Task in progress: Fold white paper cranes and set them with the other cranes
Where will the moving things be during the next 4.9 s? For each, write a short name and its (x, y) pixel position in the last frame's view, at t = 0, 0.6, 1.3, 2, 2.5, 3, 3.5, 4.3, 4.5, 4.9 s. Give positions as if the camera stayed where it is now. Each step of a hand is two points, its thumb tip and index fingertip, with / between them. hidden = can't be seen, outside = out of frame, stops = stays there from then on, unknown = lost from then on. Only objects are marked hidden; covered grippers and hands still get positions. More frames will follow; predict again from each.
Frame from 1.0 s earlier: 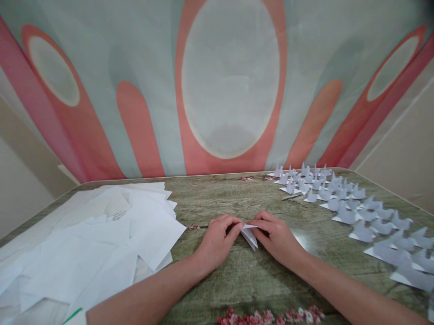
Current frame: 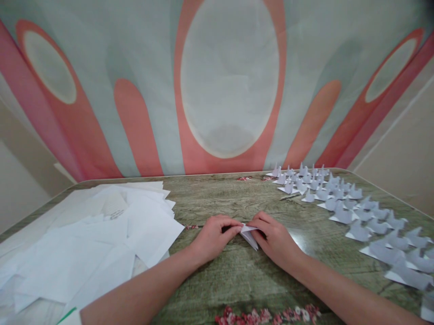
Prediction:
left hand: (242, 229)/(246, 230) (244, 234)/(247, 231) (247, 232)/(249, 229) (250, 236)/(244, 227) (244, 237)/(246, 227) stops
right hand: (253, 229)/(245, 231) (250, 230)/(243, 232) (251, 228)/(245, 231) (251, 234)/(243, 232) (249, 240)/(243, 234) (249, 234)/(242, 231) (248, 234)/(243, 233) (253, 233)/(245, 233) stops

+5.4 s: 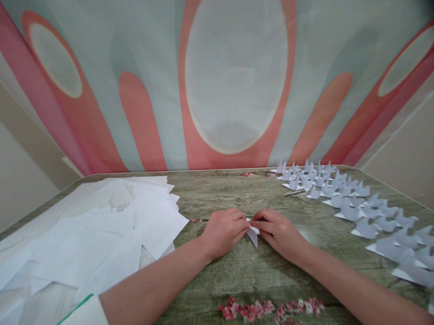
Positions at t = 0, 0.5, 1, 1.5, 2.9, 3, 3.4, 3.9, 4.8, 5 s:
left hand: (250, 229)/(249, 230) (249, 229)/(246, 230) (247, 229)/(242, 231) (247, 228)/(243, 230) (243, 227)/(243, 229) (242, 226)/(244, 227) (240, 228)/(246, 226) (242, 231)/(245, 225) (245, 240)/(244, 235) (246, 242)/(247, 237)
right hand: (256, 227)/(247, 227) (257, 229)/(247, 227) (253, 233)/(248, 228) (253, 231)/(252, 234) (255, 233)/(251, 234) (254, 234)/(250, 233) (255, 235)/(250, 234) (258, 243)/(254, 241) (258, 255)/(250, 235) (256, 256)/(250, 235)

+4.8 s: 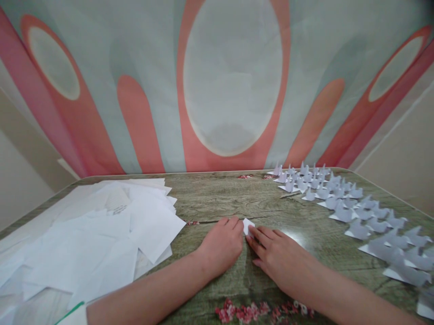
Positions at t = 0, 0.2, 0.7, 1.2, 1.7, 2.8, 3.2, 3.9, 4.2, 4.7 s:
left hand: (241, 242)/(241, 237) (242, 245)/(244, 239) (244, 244)/(248, 234) (242, 247)/(250, 238) (241, 255)/(255, 245) (246, 263)/(253, 234) (249, 263)/(250, 236) (250, 260)/(249, 237) (250, 259)/(249, 236) (247, 254)/(252, 240)
right hand: (254, 258)/(246, 238) (252, 259)/(246, 238) (256, 266)/(248, 245) (268, 226)/(255, 223) (267, 233)/(246, 223) (284, 235)/(254, 228) (278, 235)/(252, 227) (256, 244)/(243, 224) (255, 245)/(242, 228) (255, 234)/(242, 229)

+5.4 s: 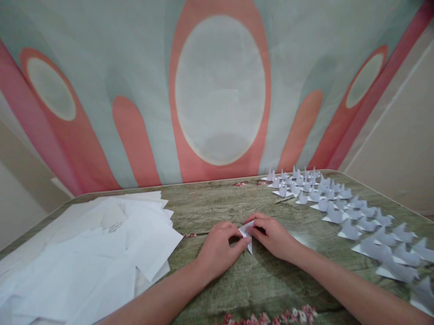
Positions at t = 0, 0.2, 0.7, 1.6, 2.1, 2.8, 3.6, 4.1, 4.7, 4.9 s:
left hand: (249, 241)/(247, 242) (246, 240)/(241, 239) (246, 233)/(239, 234) (245, 233)/(242, 228) (244, 234)/(242, 228) (242, 231)/(244, 226) (244, 231)/(248, 228) (245, 233)/(250, 229) stops
right hand: (250, 229)/(248, 236) (249, 228)/(248, 233) (248, 227)/(249, 232) (248, 231)/(248, 233) (248, 232)/(247, 233) (248, 232)/(248, 236) (248, 231)/(248, 233) (248, 231)/(249, 229) (250, 230)/(248, 228) (250, 233)/(247, 224)

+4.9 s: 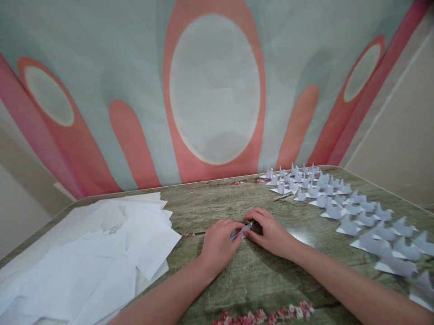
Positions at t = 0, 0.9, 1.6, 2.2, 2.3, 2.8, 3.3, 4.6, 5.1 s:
left hand: (241, 234)/(246, 230) (242, 240)/(250, 237) (247, 249)/(252, 236) (251, 255)/(250, 235) (251, 255)/(250, 234) (255, 256)/(251, 233) (257, 261)/(249, 240) (229, 233)/(231, 234) (230, 226)/(231, 226)
right hand: (247, 231)/(244, 223) (251, 233)/(244, 225) (256, 236)/(245, 228) (255, 237)/(246, 226) (256, 238)/(246, 227) (259, 235)/(255, 230) (256, 238)/(249, 233) (249, 242)/(241, 236) (249, 241)/(235, 233)

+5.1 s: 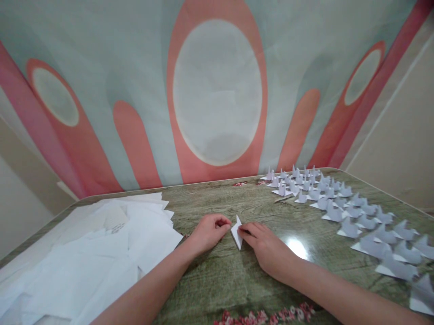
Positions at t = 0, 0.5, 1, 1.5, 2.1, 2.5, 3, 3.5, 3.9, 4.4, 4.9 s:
left hand: (231, 227)/(232, 227) (235, 238)/(234, 229) (234, 239)/(233, 234) (243, 254)/(238, 230) (239, 235)/(237, 233) (240, 236)/(240, 231) (238, 235)/(241, 233) (238, 239)/(242, 232) (236, 236)/(239, 237) (241, 237)/(242, 230) (236, 231)/(243, 226)

